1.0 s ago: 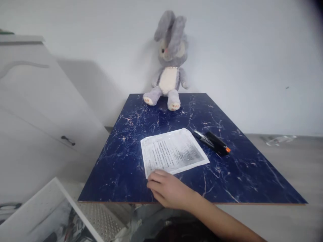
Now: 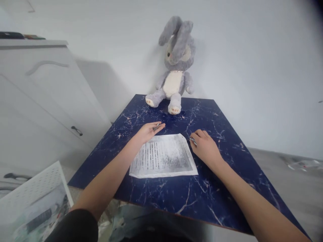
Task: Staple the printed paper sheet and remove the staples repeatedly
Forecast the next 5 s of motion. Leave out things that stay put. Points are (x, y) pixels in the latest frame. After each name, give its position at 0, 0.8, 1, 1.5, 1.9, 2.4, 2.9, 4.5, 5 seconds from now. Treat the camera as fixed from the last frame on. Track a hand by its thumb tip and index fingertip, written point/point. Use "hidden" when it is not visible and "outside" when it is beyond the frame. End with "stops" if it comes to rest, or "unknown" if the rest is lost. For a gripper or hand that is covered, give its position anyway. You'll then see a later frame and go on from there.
silver strip of staples: (156, 127) (162, 132) (165, 134) (167, 139) (171, 142) (172, 143) (173, 143) hidden hidden
silver strip of staples: hidden (165, 130) (169, 133) (173, 140) (176, 145) (179, 144) (178, 145) hidden hidden
left hand: (158, 126)/(160, 122) (163, 129)/(170, 127) (164, 131)/(174, 129) (165, 130)/(178, 134) (170, 135)/(181, 140) (172, 138)/(179, 141) (172, 135)/(182, 142) unknown
right hand: (192, 139)/(191, 140) (192, 139)/(194, 142) (180, 148)/(179, 149) (177, 148)/(174, 138) (176, 146)/(175, 144) (180, 145)/(178, 142) (175, 147)/(175, 141) unknown

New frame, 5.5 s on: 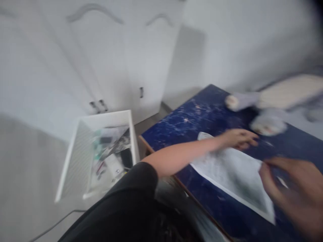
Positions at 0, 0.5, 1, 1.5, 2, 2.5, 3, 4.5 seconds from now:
silver strip of staples: hidden hidden hidden (249, 141) (268, 168) (257, 165) (258, 168) hidden
left hand: (258, 136)/(257, 138) (210, 116)/(213, 117) (206, 115)/(208, 114) (255, 147)/(259, 143) (278, 183)/(278, 178) (266, 179)/(267, 175) (264, 183)/(267, 176) (251, 164)/(258, 161)
right hand: (276, 167)/(278, 165) (306, 178)/(303, 187) (301, 188)/(306, 185) (305, 193)/(307, 191) (278, 186)/(277, 176) (273, 184)/(271, 176) (273, 185)/(272, 177) outside

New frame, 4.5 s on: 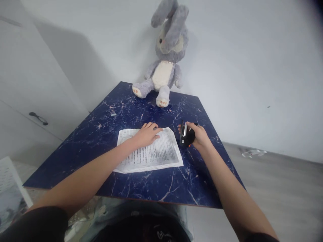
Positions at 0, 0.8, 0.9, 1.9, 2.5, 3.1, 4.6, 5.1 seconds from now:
black stapler with orange button: (187, 136) (187, 134) (185, 134) (181, 143) (176, 145) (179, 144) (163, 138) (162, 130)
left hand: (159, 136)/(162, 132) (155, 130)/(162, 127) (155, 129)/(162, 127) (155, 130)/(162, 126) (154, 129)/(162, 125) (157, 135)/(160, 133) (147, 114)/(153, 121) (153, 121)/(157, 123)
right hand: (186, 122)/(186, 126) (182, 134)/(184, 127) (183, 137)/(183, 129) (177, 146)/(177, 144) (170, 149)/(170, 145) (172, 152)/(171, 143) (166, 144)/(162, 134) (173, 136)/(163, 132)

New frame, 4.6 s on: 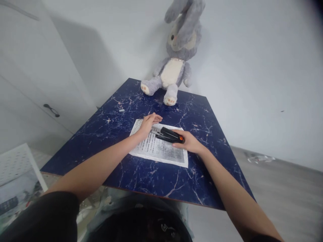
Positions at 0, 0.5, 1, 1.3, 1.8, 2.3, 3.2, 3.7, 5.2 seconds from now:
black stapler with orange button: (171, 136) (169, 128) (173, 134) (175, 136) (175, 136) (175, 136) (175, 133) stops
silver strip of staples: (122, 110) (122, 110) (122, 110) (122, 110) (122, 110) (131, 113) (153, 118) (159, 127) (157, 127)
silver strip of staples: hidden (161, 125) (156, 117) (178, 128) (180, 128) (195, 124) stops
left hand: (155, 112)/(161, 119) (161, 118)/(165, 121) (161, 119)/(162, 113) (172, 134)/(178, 133) (171, 132)/(181, 127) unknown
right hand: (173, 142)/(169, 132) (180, 134)/(171, 130) (173, 139)/(174, 133) (175, 134)/(176, 131) (182, 133)/(178, 133) (199, 125)/(198, 126) (174, 137)/(173, 131) stops

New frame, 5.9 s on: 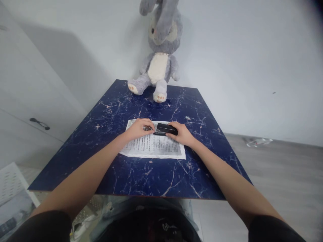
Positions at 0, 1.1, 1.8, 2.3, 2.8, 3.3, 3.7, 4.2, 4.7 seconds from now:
printed paper sheet: (153, 141) (153, 141) (148, 134) (148, 131) (149, 134) (154, 135) (154, 139) (175, 155) (195, 137)
black stapler with orange button: (166, 130) (177, 124) (189, 128) (186, 132) (189, 131) (189, 129) (164, 132) (191, 149) (205, 128)
left hand: (155, 131)/(155, 131) (151, 125)/(152, 120) (144, 119)/(145, 118) (141, 117)/(143, 116) (144, 120)/(146, 118) (148, 124)/(151, 122) (147, 124)/(154, 123) (140, 120)/(145, 120) (137, 120)/(144, 120)
right hand: (167, 134)/(167, 128) (176, 127)/(176, 123) (188, 131)/(185, 130) (185, 136)/(181, 135) (166, 137)/(168, 135) (187, 135)/(189, 131) (164, 135)/(167, 133) (195, 151)/(189, 144) (208, 129)/(202, 127)

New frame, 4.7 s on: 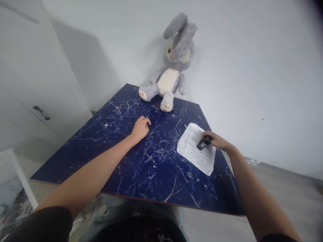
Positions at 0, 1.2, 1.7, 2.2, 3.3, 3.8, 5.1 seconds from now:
printed paper sheet: (197, 149) (177, 145) (177, 145) (148, 147) (153, 143) (154, 140) (154, 140)
black stapler with orange button: (204, 142) (183, 137) (182, 137) (160, 142) (161, 145) (163, 143) (162, 143)
silver strip of staples: (186, 126) (157, 112) hidden hidden (136, 114) stops
left hand: (145, 125)/(151, 126) (152, 117)/(155, 115) (157, 117)/(161, 114) (126, 119)/(129, 117) (141, 120)/(146, 118) (150, 131)/(155, 131) (144, 123)/(151, 125)
right hand: (208, 143)/(203, 140) (186, 137)/(183, 130) (186, 136)/(182, 130) (164, 145)/(162, 137) (162, 150)/(167, 150) (166, 148)/(165, 143) (166, 147)/(164, 141)

